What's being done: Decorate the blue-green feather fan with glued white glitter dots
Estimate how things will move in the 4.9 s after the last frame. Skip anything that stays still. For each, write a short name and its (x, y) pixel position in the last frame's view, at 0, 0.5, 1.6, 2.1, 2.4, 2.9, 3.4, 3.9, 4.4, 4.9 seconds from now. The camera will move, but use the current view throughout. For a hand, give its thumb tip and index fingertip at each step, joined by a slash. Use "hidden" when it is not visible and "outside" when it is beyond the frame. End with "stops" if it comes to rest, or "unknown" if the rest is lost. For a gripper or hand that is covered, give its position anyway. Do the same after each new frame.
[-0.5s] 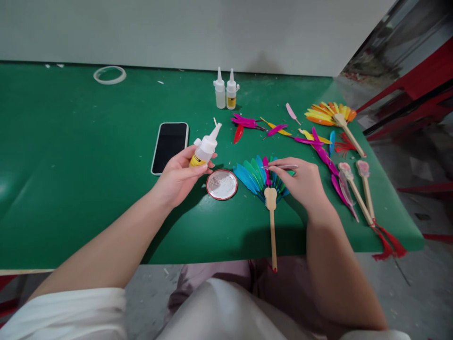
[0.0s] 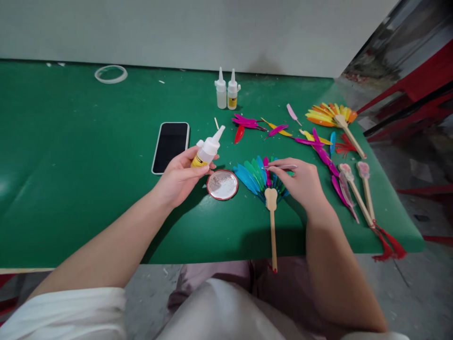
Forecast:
white glue bottle with yellow label: (207, 152) (207, 153) (207, 155) (208, 156) (208, 156) (203, 155) (260, 150) stops
left hand: (213, 168)/(212, 150) (212, 169)/(212, 151) (213, 171)/(215, 150) (213, 171)/(215, 150) (212, 172)/(214, 150) (226, 170)/(218, 161) (268, 165)/(266, 157) (269, 168)/(265, 165) stops
right hand: (272, 167)/(268, 168) (272, 167)/(269, 166) (273, 171)/(268, 157) (274, 173)/(267, 164) (274, 174)/(268, 167) stops

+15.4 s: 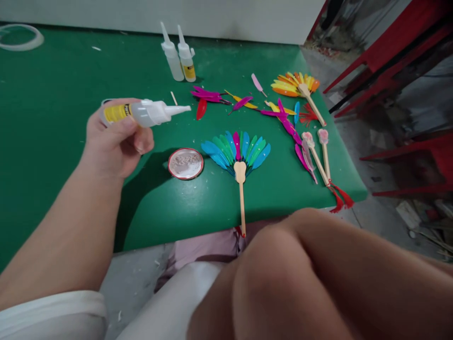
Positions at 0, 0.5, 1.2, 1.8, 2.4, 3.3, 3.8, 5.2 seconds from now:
white glue bottle with yellow label: (142, 113) (143, 114) (148, 117) (149, 118) (150, 118) (134, 109) stops
pink tweezers: hidden (306, 162) (207, 165) (207, 172) (207, 173) (207, 157) stops
left hand: (138, 121)/(146, 108) (140, 121)/(145, 109) (145, 121)/(154, 112) (146, 122)/(155, 114) (147, 122)/(156, 115) (131, 115)/(141, 107) (127, 114)/(140, 107) (127, 112)/(141, 107)

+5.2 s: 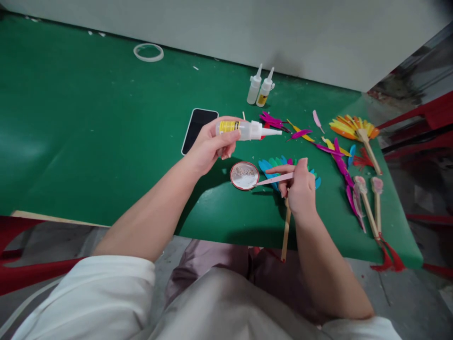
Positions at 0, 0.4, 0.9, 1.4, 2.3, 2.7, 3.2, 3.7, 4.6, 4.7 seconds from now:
white glue bottle with yellow label: (243, 130) (245, 131) (245, 131) (245, 132) (245, 132) (246, 133) (252, 148) (252, 157) stops
pink tweezers: (276, 179) (283, 173) (281, 166) (278, 173) (268, 183) (267, 183) (318, 171) (336, 174) (326, 178) (326, 178)
left hand: (245, 133)/(244, 127) (244, 136)/(244, 129) (243, 134)/(245, 128) (244, 136)/(244, 128) (244, 135)/(244, 130) (246, 135)/(245, 130) (250, 147)/(252, 143) (252, 144)/(248, 154) (250, 143)/(245, 154) (252, 143)/(244, 153)
right hand: (302, 157)/(266, 173) (284, 161)/(272, 164) (273, 172)/(269, 157) (274, 167)/(266, 176) (259, 185)/(254, 184) (259, 184)/(253, 185) (310, 166)/(307, 164) (333, 170)/(326, 170) (326, 173)/(313, 182) (325, 173)/(313, 182)

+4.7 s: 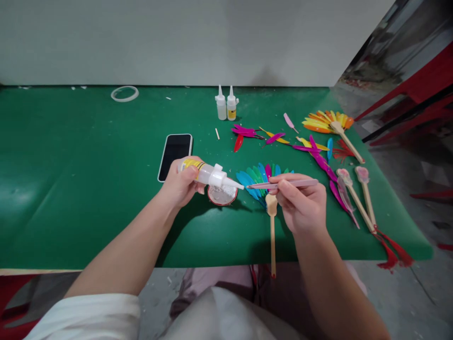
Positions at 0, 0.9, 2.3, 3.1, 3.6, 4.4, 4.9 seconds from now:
white glue bottle with yellow label: (209, 175) (209, 174) (210, 175) (208, 171) (194, 146) (215, 132) (210, 132)
pink tweezers: (283, 185) (282, 185) (281, 185) (282, 183) (298, 173) (315, 163) (308, 161)
left hand: (199, 166)/(206, 173) (198, 168)/(205, 173) (198, 170)/(202, 177) (202, 167)/(204, 173) (182, 159)/(195, 139) (229, 131)/(223, 124) (228, 120)/(218, 121)
right hand: (280, 180)/(274, 190) (278, 181)/(275, 191) (275, 181)/(272, 189) (277, 180)/(274, 182) (298, 168)/(289, 169) (325, 151)/(313, 157) (290, 180)/(304, 154)

